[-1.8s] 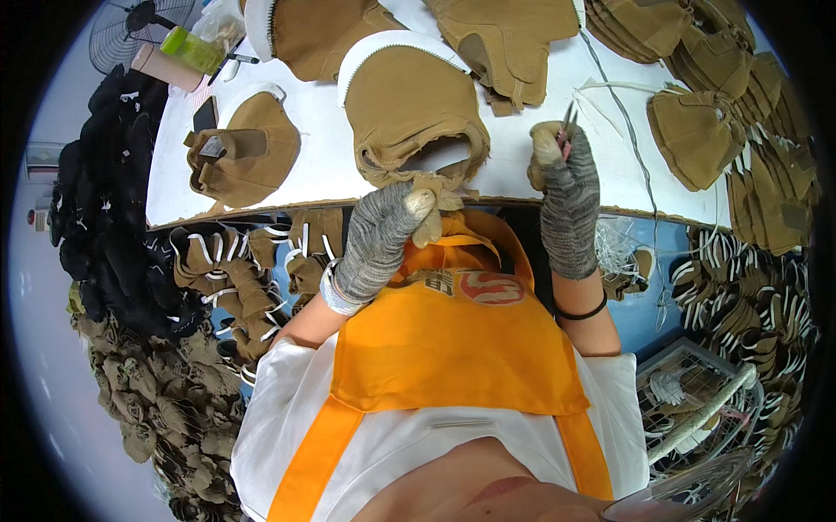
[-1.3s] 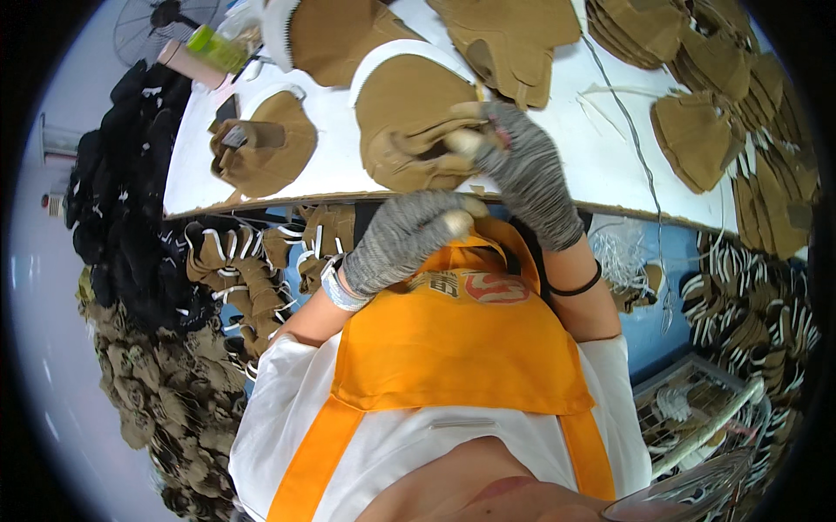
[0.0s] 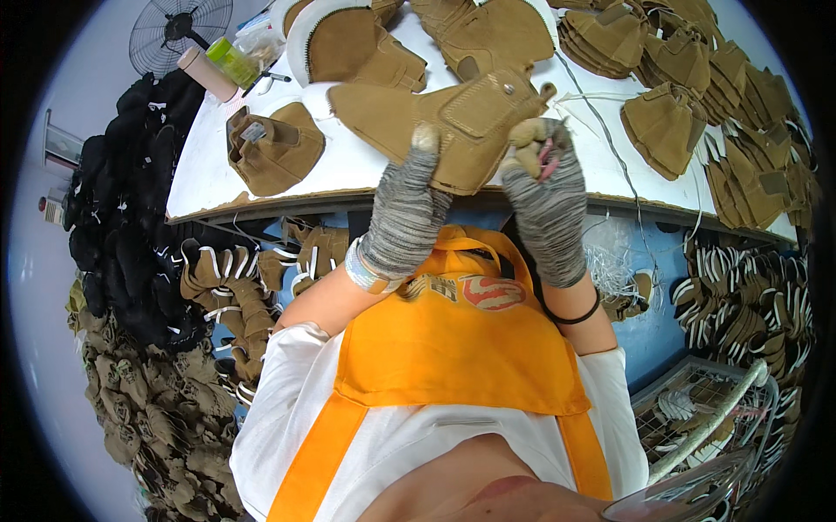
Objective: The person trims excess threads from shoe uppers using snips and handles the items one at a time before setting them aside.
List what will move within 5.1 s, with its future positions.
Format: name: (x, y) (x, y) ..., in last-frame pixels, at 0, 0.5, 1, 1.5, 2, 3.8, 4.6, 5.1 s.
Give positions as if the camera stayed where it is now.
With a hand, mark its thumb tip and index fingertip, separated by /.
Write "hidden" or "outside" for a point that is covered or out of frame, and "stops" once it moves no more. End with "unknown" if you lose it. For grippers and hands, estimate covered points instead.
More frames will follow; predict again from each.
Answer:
small thread snips with pink handle: (547, 154) (548, 159) (491, 170) (606, 151) (555, 117) (304, 103) (393, 83) (444, 78)
tan boot upper with white toe edge: (441, 127) (445, 122) (422, 117) (419, 113) (447, 130) (278, 150) (273, 140) (269, 142)
left hand: (421, 130)/(462, 128) (423, 132)/(469, 133) (441, 136)/(471, 135) (426, 131)/(453, 124) (410, 177)/(432, 145) (242, 178)/(234, 161) (269, 126)/(250, 106) (287, 140)/(255, 118)
right hand: (501, 160)/(515, 137) (498, 155)/(509, 146) (489, 165)/(495, 149) (570, 133)/(577, 129) (538, 113)/(515, 111) (293, 108)/(308, 118) (347, 119)/(354, 127) (413, 86)/(439, 74)

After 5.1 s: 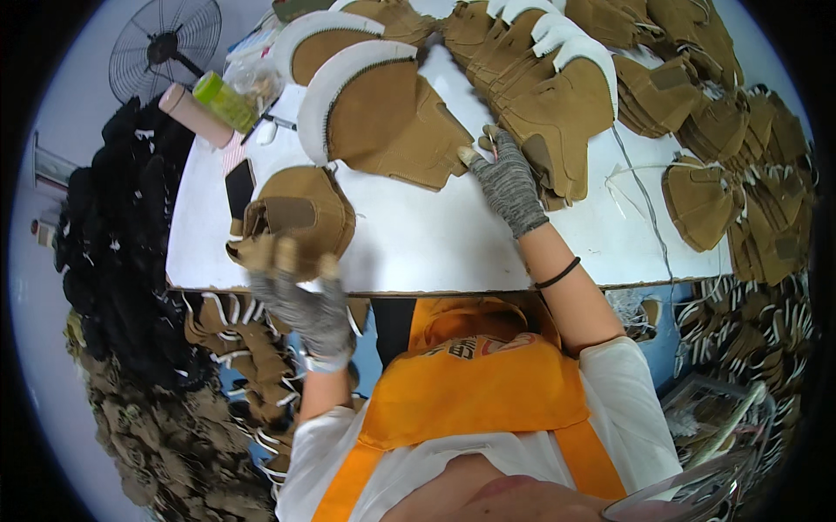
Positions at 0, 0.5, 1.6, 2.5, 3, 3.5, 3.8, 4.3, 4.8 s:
small thread snips with pink handle: (492, 144) (543, 188) (442, 152) (444, 164) (440, 153) (435, 156) (451, 167) (432, 160) (469, 140)
tan boot upper with white toe edge: (385, 120) (424, 163) (435, 192) (442, 209) (436, 211) (437, 211) (437, 212) (443, 208) (443, 194)
left hand: (328, 251)/(282, 229) (388, 162)/(339, 129) (400, 163)/(387, 130) (381, 157)/(389, 119) (388, 153)/(389, 122) (399, 148)/(410, 123) (386, 146)/(394, 118) (411, 148)/(421, 130) (419, 154)/(417, 139)
right hand: (459, 154)/(484, 134) (509, 200)/(515, 180) (444, 172)/(452, 154) (448, 183)/(456, 174) (436, 176)/(452, 159) (431, 183)/(440, 170) (454, 183)/(463, 169) (439, 181)/(439, 164) (458, 160)/(475, 150)

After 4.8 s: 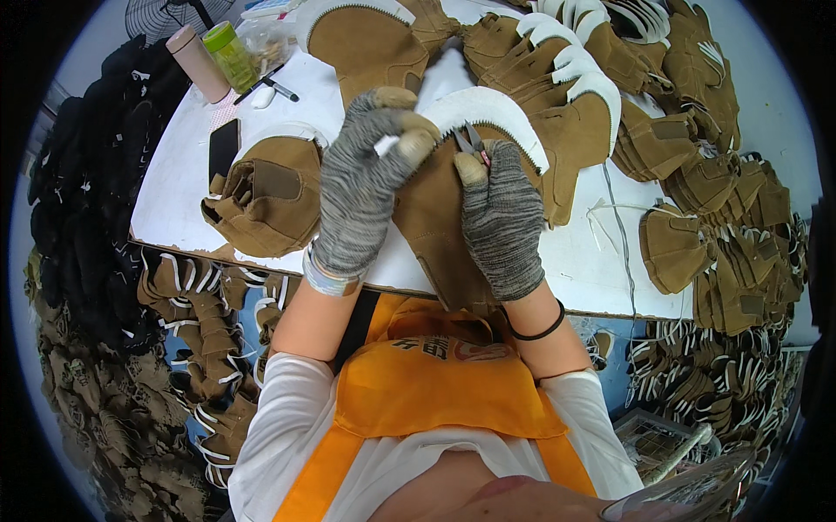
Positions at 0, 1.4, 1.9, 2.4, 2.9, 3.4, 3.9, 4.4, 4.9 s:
small thread snips with pink handle: (473, 145) (561, 207) (550, 209) (544, 218) (549, 219) (532, 205) (525, 239) (560, 223) (551, 223)
tan boot upper with white toe edge: (457, 189) (447, 188) (426, 168) (431, 170) (445, 178) (424, 181) (428, 197) (470, 203) (472, 224)
left hand: (432, 146)/(431, 132) (428, 201)/(417, 173) (392, 182)/(382, 149) (384, 181)/(375, 154) (402, 180)/(380, 151) (483, 243)/(461, 226) (491, 234)/(478, 232) (405, 175)/(422, 172) (405, 179)/(430, 176)
right hand: (459, 163)/(476, 156) (545, 202)/(541, 198) (540, 221)/(531, 187) (526, 232)/(529, 196) (514, 227)/(522, 226) (503, 223)/(494, 209) (507, 240)/(502, 215) (546, 232)/(526, 229) (538, 233)/(519, 225)

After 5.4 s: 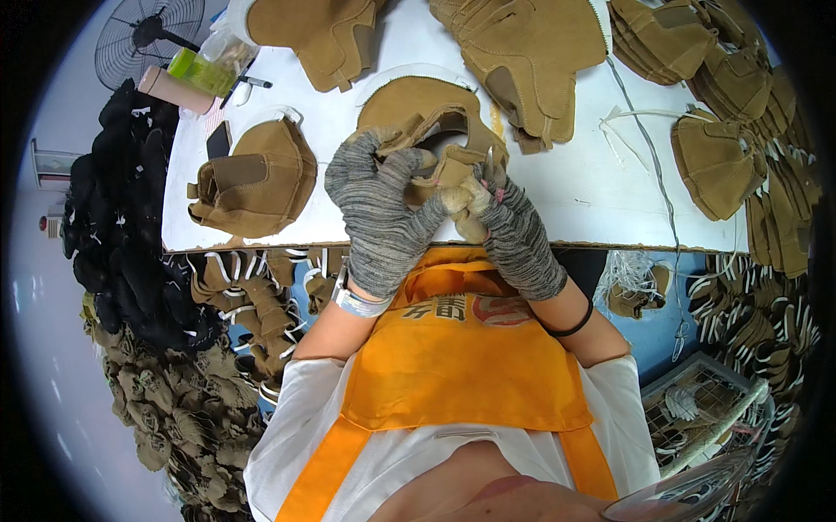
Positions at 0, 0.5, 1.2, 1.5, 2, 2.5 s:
small thread snips with pink handle: (495, 176) (511, 167) (467, 163) (486, 174) (473, 171) (471, 169)
left hand: (468, 197)/(425, 156) (456, 182)/(429, 158) (456, 189)/(427, 159) (448, 181)/(429, 152) (452, 187)/(431, 157) (450, 188)/(427, 153)
right hand: (458, 211)/(455, 171) (497, 184)/(488, 162) (482, 187)/(481, 146) (474, 187)/(473, 143) (478, 187)/(476, 140) (485, 186)/(480, 141)

